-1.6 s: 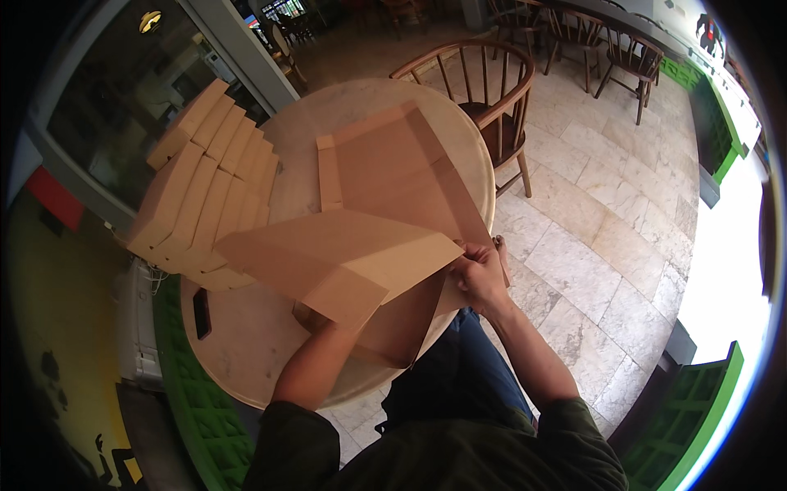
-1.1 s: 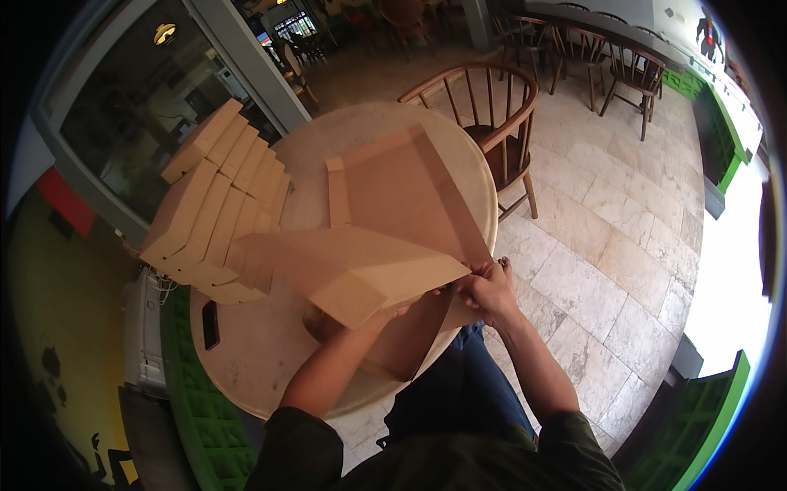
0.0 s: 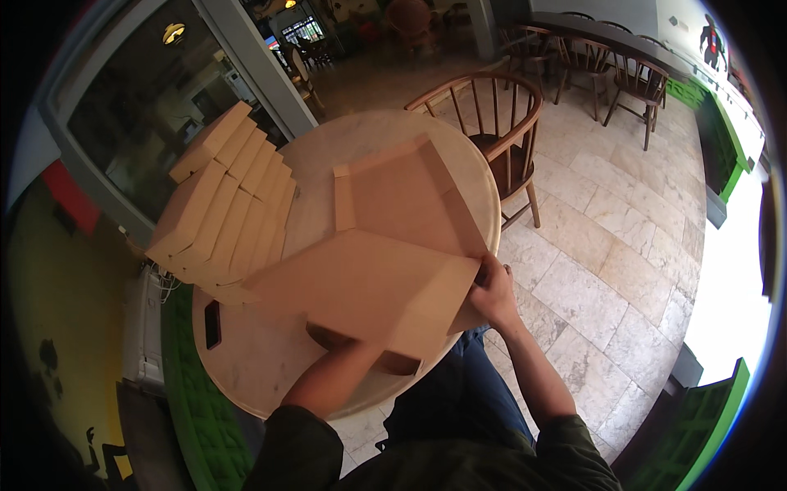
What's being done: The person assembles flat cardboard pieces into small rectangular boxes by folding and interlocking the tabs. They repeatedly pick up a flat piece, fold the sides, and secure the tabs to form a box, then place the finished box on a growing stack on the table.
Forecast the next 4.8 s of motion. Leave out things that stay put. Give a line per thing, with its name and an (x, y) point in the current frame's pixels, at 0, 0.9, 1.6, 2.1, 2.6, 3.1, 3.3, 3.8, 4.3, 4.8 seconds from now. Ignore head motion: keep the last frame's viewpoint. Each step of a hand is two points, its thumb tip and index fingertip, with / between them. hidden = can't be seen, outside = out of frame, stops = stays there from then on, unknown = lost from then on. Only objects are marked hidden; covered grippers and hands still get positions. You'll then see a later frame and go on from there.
brown cardboard box with hinged lid: (375, 295) (378, 268) (380, 250) (377, 246) (379, 245) (381, 241) (375, 242) (357, 248) (390, 256) (432, 248)
left hand: (443, 273)/(449, 277) (377, 262)/(380, 254) (393, 243)/(397, 232) (372, 229)/(366, 230) (384, 232)/(379, 235) (387, 237)/(386, 239) (386, 232)/(390, 229) (398, 240)/(405, 219) (368, 230)/(361, 215) (383, 264)/(375, 256)
right hand: (463, 276)/(466, 254) (435, 259)/(432, 254) (419, 233)/(422, 235) (417, 236)/(423, 232) (403, 228)/(408, 224) (401, 234)/(405, 226) (411, 238)/(414, 232) (391, 263)/(412, 221) (472, 181)/(463, 145) (429, 220)/(415, 205)

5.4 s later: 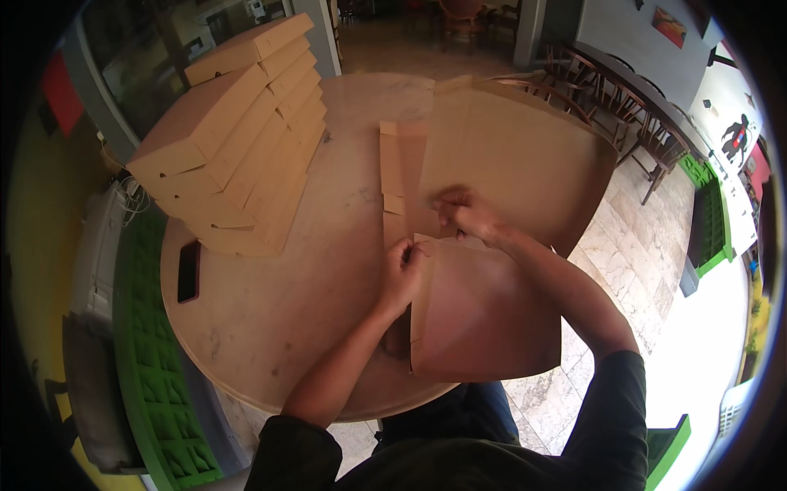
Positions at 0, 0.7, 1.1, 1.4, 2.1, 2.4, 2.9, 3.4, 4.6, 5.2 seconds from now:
brown cardboard box with hinged lid: (498, 239) (522, 263) (533, 301) (529, 269) (538, 292) (535, 289) (520, 303) (516, 290) (557, 274) (550, 271)
left hand: (422, 246)/(424, 256) (447, 266)/(447, 267) (448, 270)/(449, 264) (452, 268)/(456, 265) (451, 267)/(456, 260) (454, 265)/(449, 267) (441, 263)/(430, 260) (429, 262)/(418, 248) (513, 231)/(516, 221) (531, 252)/(532, 246)
right hand: (435, 209)/(437, 214) (460, 268)/(456, 264) (462, 273)/(457, 270) (460, 258)/(455, 261) (468, 273)/(466, 273) (469, 278)/(469, 275) (475, 286)/(476, 277) (460, 290)/(464, 271) (594, 216)/(587, 208) (534, 254)/(551, 247)

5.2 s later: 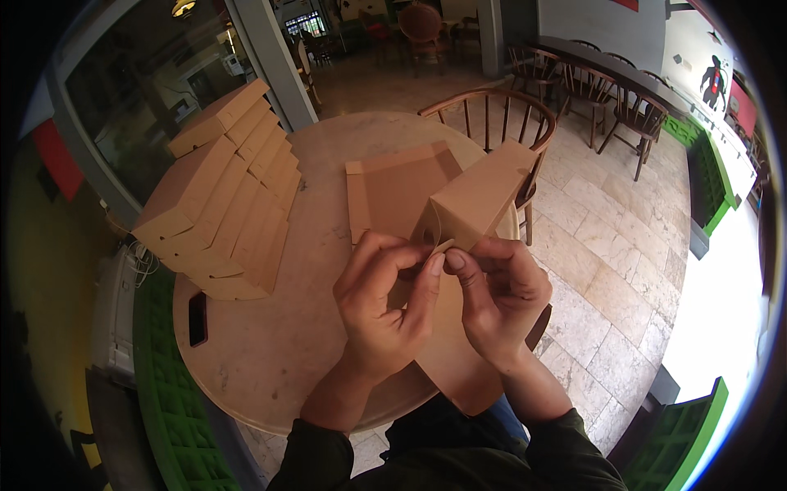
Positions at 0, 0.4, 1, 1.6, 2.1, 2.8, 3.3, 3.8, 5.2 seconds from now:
brown cardboard box with hinged lid: (461, 270) (463, 269) (458, 269) (457, 275) (448, 264) (451, 303) (454, 310) (444, 307) (440, 303)
left hand: (434, 256)/(431, 250) (434, 258)/(430, 256) (428, 254)/(425, 250) (429, 239)/(394, 205) (367, 217)/(350, 172) (368, 353)/(387, 320) (381, 382)/(401, 339) (393, 375)/(393, 369) (399, 373)/(365, 347)
right hand: (448, 258)/(460, 247) (449, 262)/(460, 248) (462, 239)/(450, 233) (426, 240)/(422, 229) (517, 217)/(547, 173) (536, 315)/(524, 290) (520, 358)/(521, 332) (499, 360)/(495, 324) (487, 361)/(498, 316)

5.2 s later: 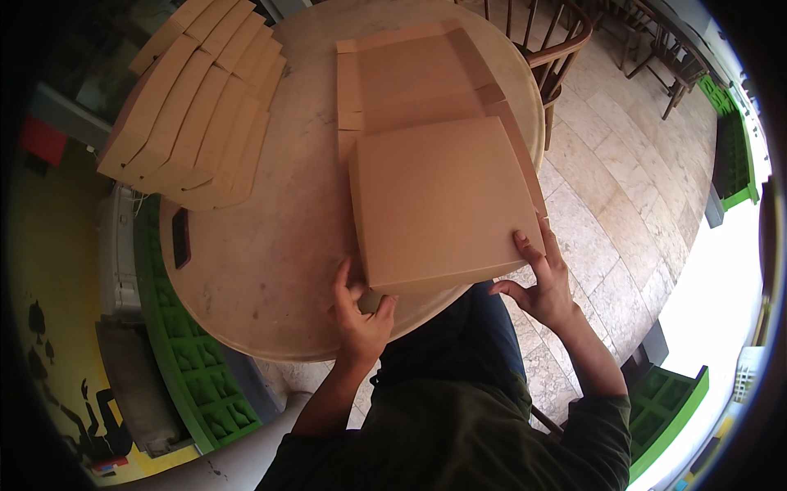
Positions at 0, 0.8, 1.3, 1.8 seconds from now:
brown cardboard box with hinged lid: (443, 205) (438, 203) (436, 200) (435, 175)
left hand: (390, 288)/(349, 256) (370, 297)/(342, 249) (396, 251)/(362, 211) (371, 233)/(341, 199)
right hand: (493, 284)/(513, 232) (495, 269)/(512, 229) (483, 275)/(491, 222) (493, 265)/(530, 211)

